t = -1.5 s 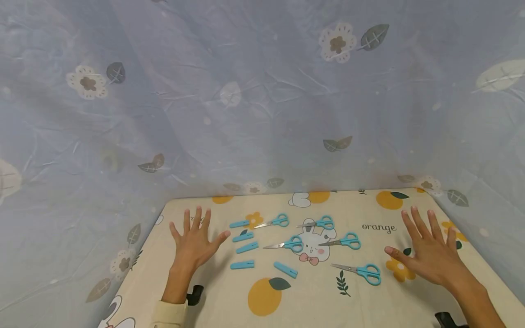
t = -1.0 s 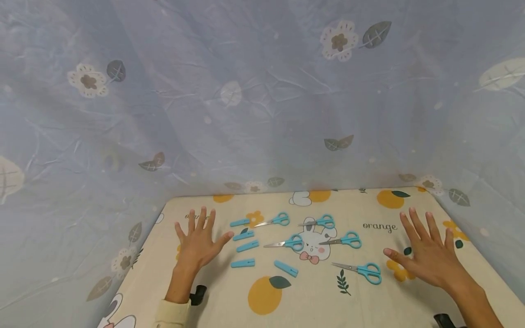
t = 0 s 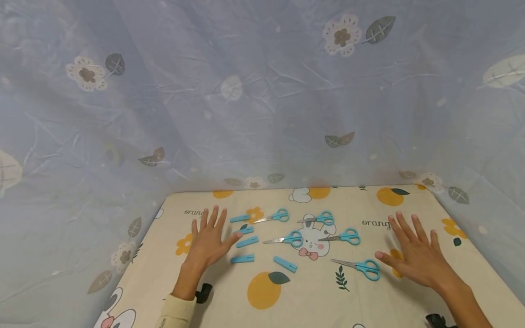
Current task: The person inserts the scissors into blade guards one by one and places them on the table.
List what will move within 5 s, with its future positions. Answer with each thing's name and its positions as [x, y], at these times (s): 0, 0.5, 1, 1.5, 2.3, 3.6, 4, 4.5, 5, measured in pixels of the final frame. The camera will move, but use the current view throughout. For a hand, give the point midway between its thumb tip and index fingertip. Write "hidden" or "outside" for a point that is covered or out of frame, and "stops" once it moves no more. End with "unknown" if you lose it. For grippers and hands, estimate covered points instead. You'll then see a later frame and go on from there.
right hand: [382, 233] [377, 236] [374, 239] [372, 240] [366, 247] [360, 259] [361, 263] [361, 268] [359, 270]

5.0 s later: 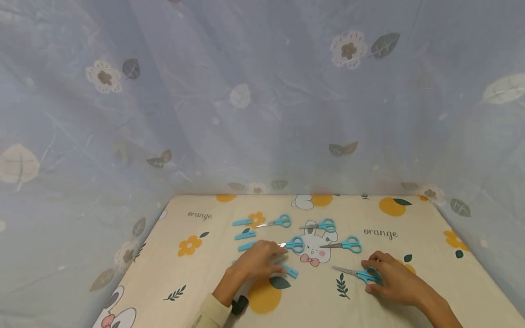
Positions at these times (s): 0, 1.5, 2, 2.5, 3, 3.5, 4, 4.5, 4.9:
blue-handled scissors: [361, 274] [360, 274] [360, 274] [360, 272] [358, 271] [357, 270] [355, 268] [354, 266] [350, 259]
blue blade guard: [289, 271] [289, 269] [289, 271] [290, 268] [291, 265] [292, 263] [294, 262] [295, 260] [295, 256]
right hand: [360, 277] [361, 281] [361, 279] [360, 276] [358, 274] [356, 270] [355, 266] [354, 260] [353, 254]

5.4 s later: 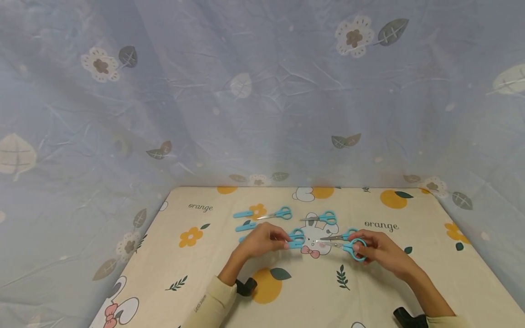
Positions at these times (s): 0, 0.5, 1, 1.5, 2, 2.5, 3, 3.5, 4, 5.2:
blue-handled scissors: [346, 246] [343, 244] [341, 240] [339, 240] [338, 239] [336, 240] stops
right hand: [349, 243] [345, 239] [343, 236] [342, 235] [340, 235] [339, 235] stops

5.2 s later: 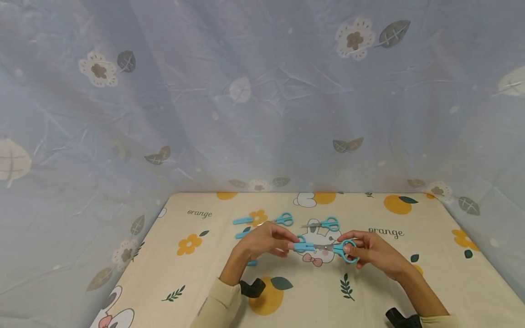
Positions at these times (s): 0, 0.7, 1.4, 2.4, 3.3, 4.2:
blue blade guard: [304, 247] [305, 250] [309, 250] [310, 250] stops
left hand: [295, 243] [297, 245] [301, 246] [301, 246] [302, 248] [304, 249]

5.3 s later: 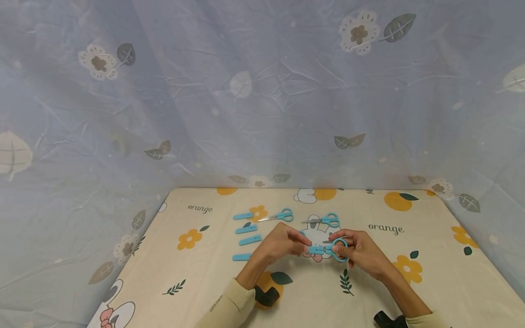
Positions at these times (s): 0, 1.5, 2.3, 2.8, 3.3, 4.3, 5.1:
blue-handled scissors: [329, 250] [328, 250] [328, 255] [327, 257] [325, 261] [320, 268] [319, 267]
blue blade guard: [315, 250] [317, 250] [316, 254] [315, 257] [312, 261] [308, 266] [303, 265]
left hand: [308, 246] [310, 246] [310, 251] [306, 254] [303, 258] [300, 263] [303, 259]
right hand: [329, 244] [329, 244] [326, 246] [325, 248] [326, 254] [332, 262] [334, 255]

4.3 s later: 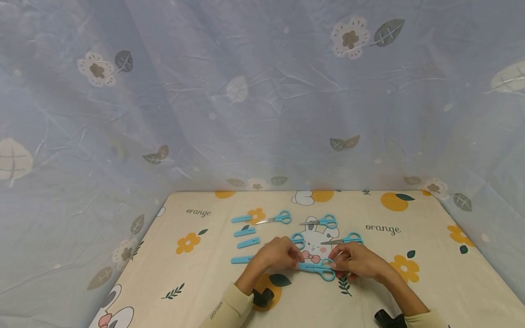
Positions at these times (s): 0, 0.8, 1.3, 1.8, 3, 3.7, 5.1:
left hand: [298, 264] [301, 260] [301, 250] [297, 240] [268, 236] [254, 244] [248, 256]
right hand: [329, 263] [331, 256] [333, 248] [337, 239] [353, 230] [351, 235] [346, 237]

